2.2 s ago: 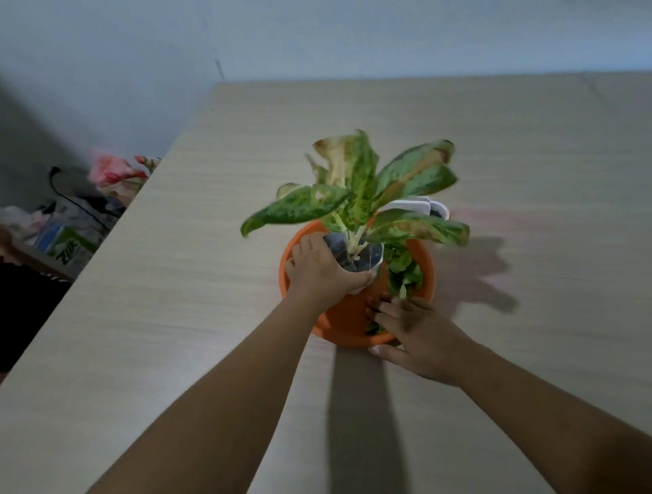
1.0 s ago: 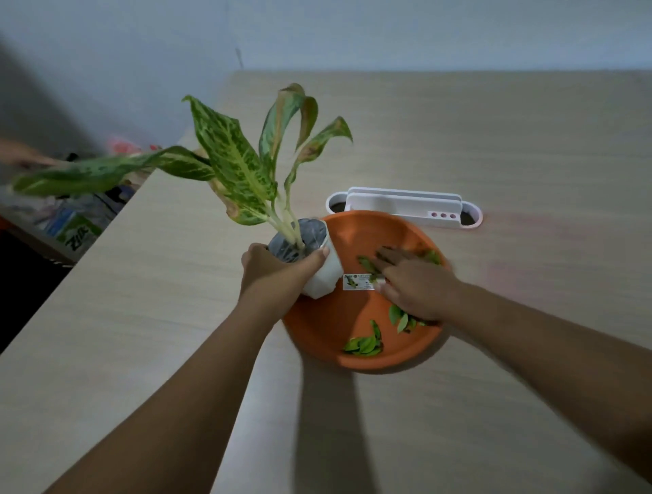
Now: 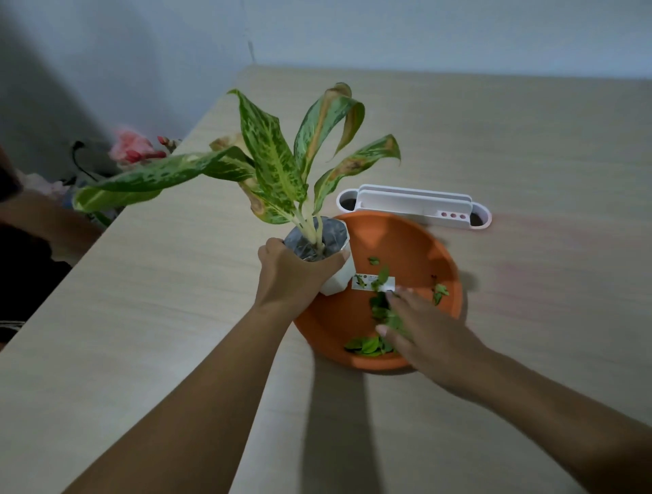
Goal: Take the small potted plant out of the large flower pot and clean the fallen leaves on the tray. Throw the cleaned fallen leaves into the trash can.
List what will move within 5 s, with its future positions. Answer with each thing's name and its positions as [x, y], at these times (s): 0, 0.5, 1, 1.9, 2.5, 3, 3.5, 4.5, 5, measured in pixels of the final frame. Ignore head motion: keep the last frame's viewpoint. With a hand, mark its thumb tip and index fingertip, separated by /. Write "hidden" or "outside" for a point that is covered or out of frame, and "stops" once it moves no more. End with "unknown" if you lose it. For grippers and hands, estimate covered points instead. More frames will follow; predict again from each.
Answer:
small leafy plant in white pot: [316, 238] [318, 237] [328, 238] [372, 240] stops
large bunch of fallen green leaves: [385, 318] [379, 341] [378, 324] [395, 330] [398, 328] [393, 322] [392, 310] outside outside
left hand: [348, 252]/[294, 243] [350, 251]/[295, 241] [361, 250]/[301, 242] [387, 291]/[361, 275] [396, 350]/[391, 294] [379, 337]/[384, 310] [376, 302]/[373, 303] outside outside
right hand: [378, 327]/[382, 293] [362, 310]/[348, 293] [379, 322]/[384, 309] [424, 334]/[439, 311] [412, 346]/[402, 303] [405, 342]/[398, 309] [415, 316]/[416, 308] outside outside

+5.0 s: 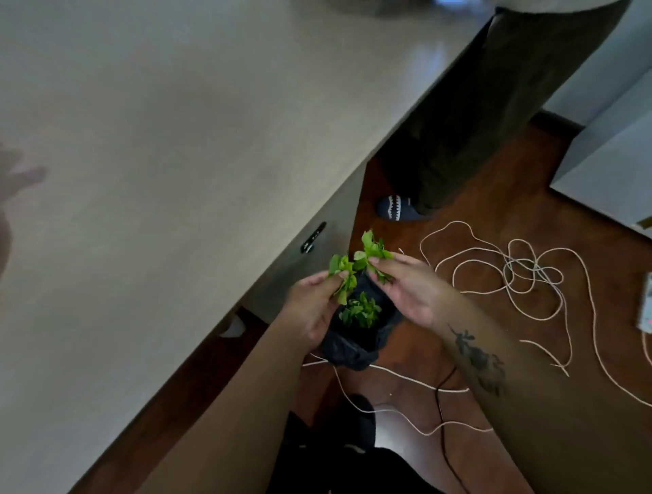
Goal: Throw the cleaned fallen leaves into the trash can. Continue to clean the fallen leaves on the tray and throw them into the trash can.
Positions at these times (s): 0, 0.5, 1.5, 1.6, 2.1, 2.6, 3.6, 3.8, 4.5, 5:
large bunch of fallen green leaves: [360, 263] [372, 308] [320, 336] [320, 336] hidden hidden hidden hidden hidden hidden
left hand: [350, 274]/[354, 272] [363, 300]/[363, 303] [209, 266]/[210, 276] [134, 275]/[137, 283] outside outside outside outside outside outside
right hand: [369, 260]/[368, 253] [380, 312]/[378, 306] [234, 227]/[235, 234] [169, 232]/[173, 238] outside outside outside outside outside outside

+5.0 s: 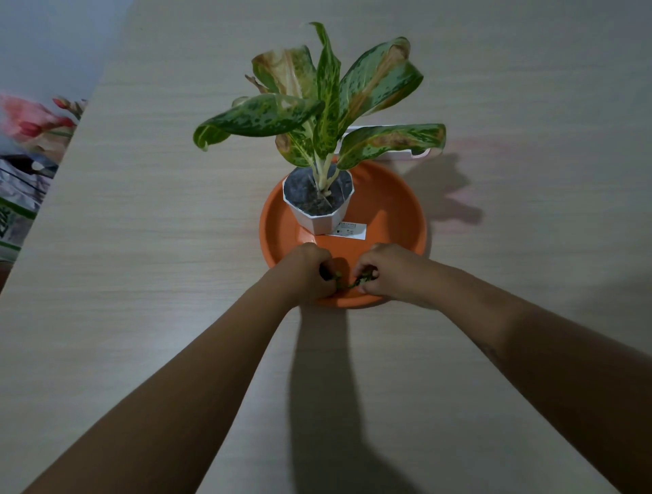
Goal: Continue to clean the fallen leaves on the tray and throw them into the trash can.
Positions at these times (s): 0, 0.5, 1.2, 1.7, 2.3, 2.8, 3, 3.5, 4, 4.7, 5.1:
small bunch of fallen green leaves: [351, 277] [338, 275] [340, 276] [332, 264] [340, 276] [341, 280] [335, 282] [333, 276] [364, 280] [382, 261] [507, 326]
left hand: [334, 281]/[332, 271] [330, 278]/[331, 271] [330, 277]/[335, 268] [323, 257]/[322, 255] [338, 273]/[339, 270] [330, 277]/[329, 267] [326, 276]/[327, 269] [310, 260]/[315, 258] [318, 263]/[323, 262] [334, 244]/[338, 252] [445, 297]/[449, 302]
right hand: [358, 287]/[352, 277] [362, 280]/[354, 280] [368, 275]/[360, 274] [371, 275]/[365, 273] [361, 272]/[359, 269] [340, 287]/[341, 277] [331, 289]/[339, 281] [329, 283]/[325, 273] [362, 270]/[361, 269] [379, 248]/[376, 248] [506, 307]/[510, 308]

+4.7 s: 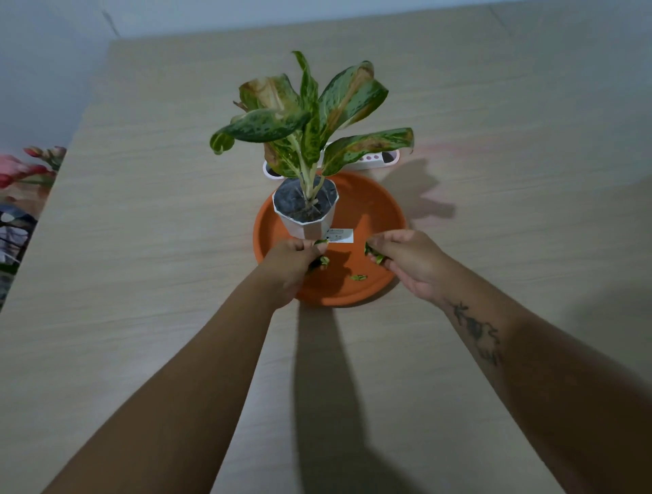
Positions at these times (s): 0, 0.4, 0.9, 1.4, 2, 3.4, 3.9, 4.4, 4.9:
small bunch of fallen green leaves: [373, 255] [454, 278] outside outside [542, 487] stops
left hand: [327, 245]/[331, 252] [434, 277]/[438, 280] outside outside outside unknown
right hand: [369, 243]/[365, 244] [487, 278]/[491, 276] outside outside outside [363, 269]/[360, 273] unknown

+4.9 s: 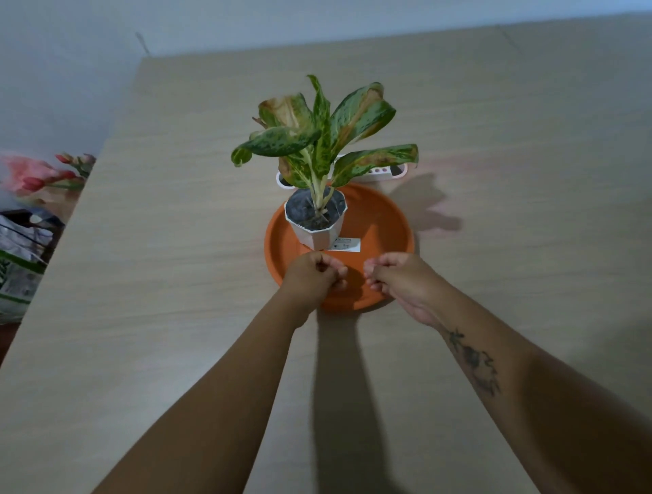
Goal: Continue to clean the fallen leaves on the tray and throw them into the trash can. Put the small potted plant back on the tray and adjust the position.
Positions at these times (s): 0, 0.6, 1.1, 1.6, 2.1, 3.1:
tiny green leaf scrap: [369, 277] outside hidden hidden hidden hidden
left hand: [342, 269]/[342, 269] outside outside outside outside [340, 311]/[280, 251]
right hand: [368, 270]/[363, 269] outside outside outside outside [306, 234]/[350, 186]

